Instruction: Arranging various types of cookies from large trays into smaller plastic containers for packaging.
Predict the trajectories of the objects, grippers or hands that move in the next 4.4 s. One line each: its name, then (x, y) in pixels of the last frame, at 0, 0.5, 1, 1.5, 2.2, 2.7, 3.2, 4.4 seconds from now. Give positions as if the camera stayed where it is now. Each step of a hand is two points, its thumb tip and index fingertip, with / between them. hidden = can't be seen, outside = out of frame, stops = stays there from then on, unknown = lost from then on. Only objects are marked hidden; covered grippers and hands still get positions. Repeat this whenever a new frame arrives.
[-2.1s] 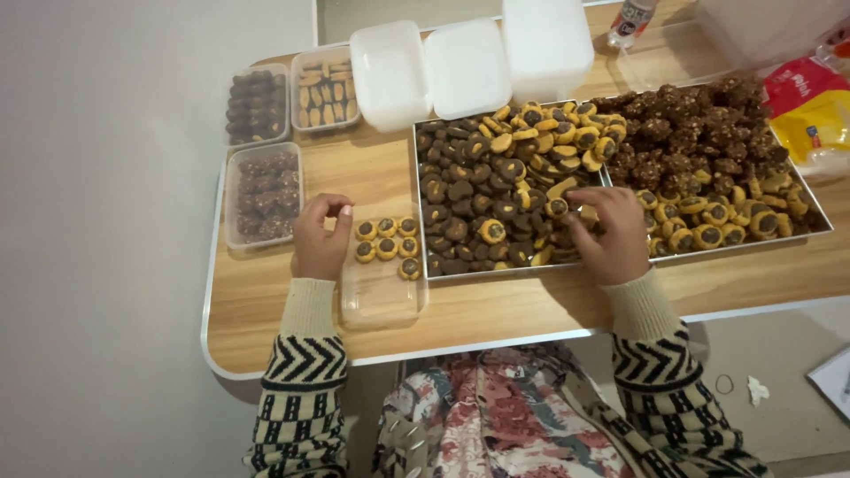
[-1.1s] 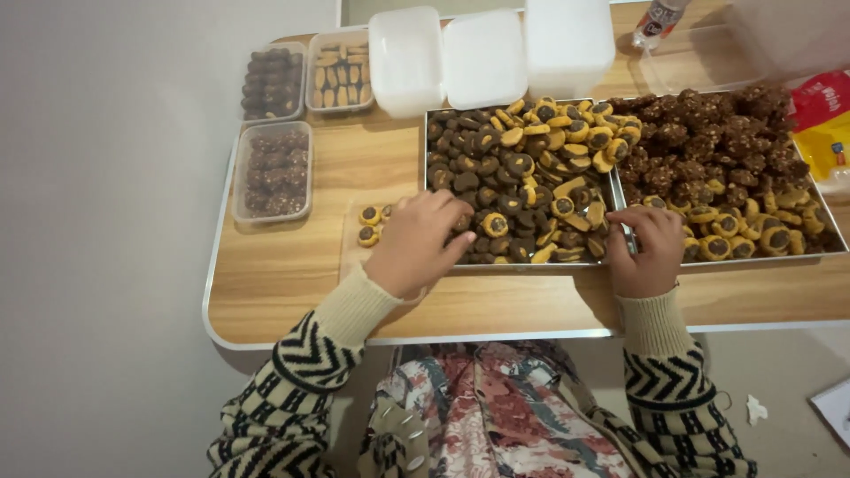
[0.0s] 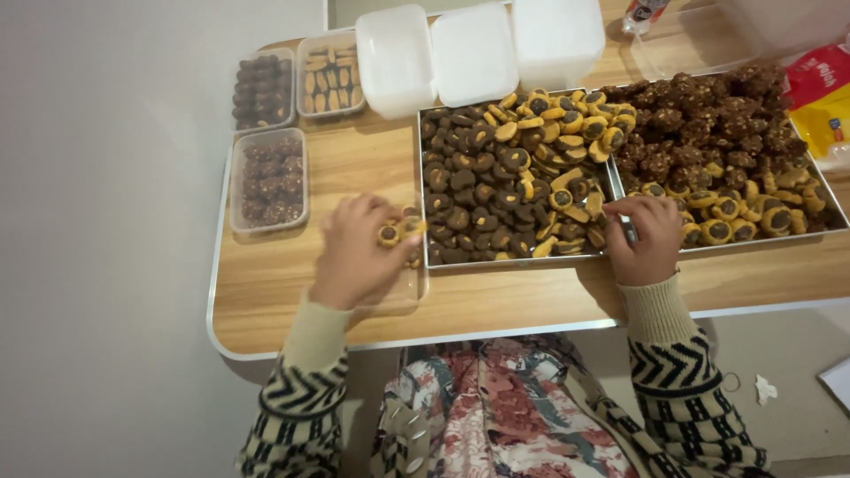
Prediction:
round yellow cookie with chocolate center: (389, 235) (387, 259) stops
round yellow cookie with chocolate center: (562, 199) (562, 199) (562, 199) (562, 199) (562, 199) (565, 199) (563, 202) (514, 231)
left hand: (421, 246)/(406, 227) (392, 271)/(374, 272) (388, 275)/(374, 260) (395, 277)/(377, 258) (388, 274)/(372, 230) (397, 271)/(375, 235) (417, 261)/(398, 238) (508, 241)/(503, 233)
right hand: (616, 215)/(607, 212) (613, 211)/(604, 209) (609, 214)/(602, 212) (610, 216)/(602, 214) (603, 219)/(599, 215) (565, 213)/(566, 184) (561, 216)/(560, 186) (534, 235)/(544, 203)

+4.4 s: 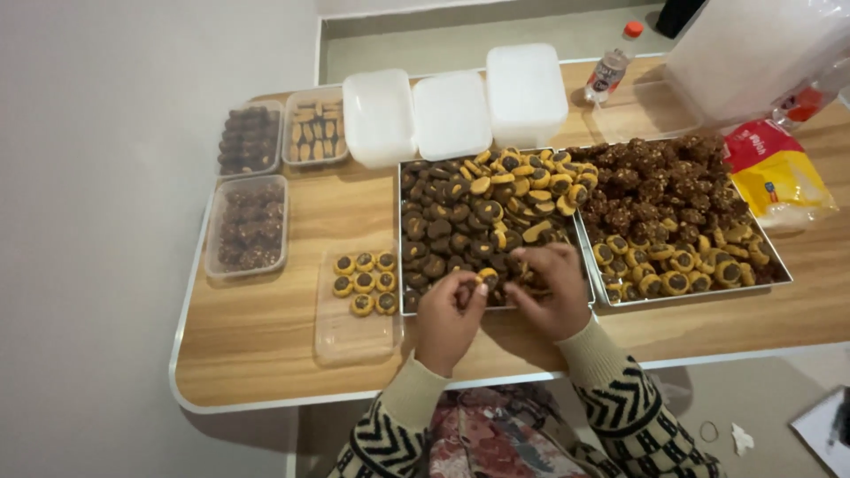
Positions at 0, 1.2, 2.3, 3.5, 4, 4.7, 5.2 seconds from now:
round yellow cookie with chocolate center: (487, 279) (324, 314) (335, 318) (333, 310) (334, 312) (335, 312) (333, 305)
left hand: (482, 288)/(477, 280) (318, 320)/(318, 318) (325, 324)/(327, 326) (333, 322)/(331, 324) (338, 323)/(337, 323) (334, 331)/(336, 327) (332, 334)/(333, 318)
right hand: (507, 282)/(516, 252) (544, 255)/(548, 252) stops

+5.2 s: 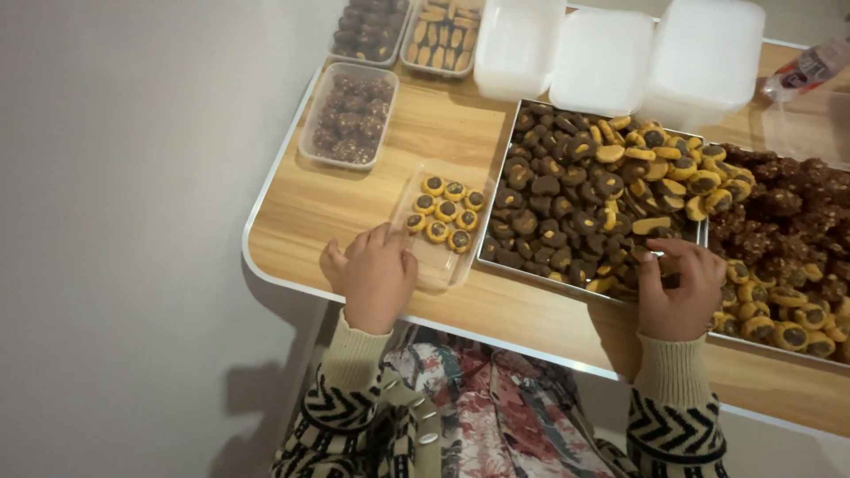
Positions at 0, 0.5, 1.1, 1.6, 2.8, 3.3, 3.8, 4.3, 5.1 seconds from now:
left hand: (404, 252)/(407, 236) (407, 255)/(414, 232) (418, 250)/(427, 228) (439, 249)/(430, 233) (403, 246)/(411, 202) (415, 236)/(405, 192) (410, 238)/(403, 195) (431, 221)/(399, 205) (446, 136)/(455, 153)
right hand: (651, 247)/(651, 251) (651, 249)/(650, 251) (653, 249)/(649, 251) (653, 249)/(651, 250) (652, 246)/(650, 249) (651, 247)/(648, 248) (651, 246)/(649, 249) (651, 248)/(647, 250) (674, 250)/(666, 252)

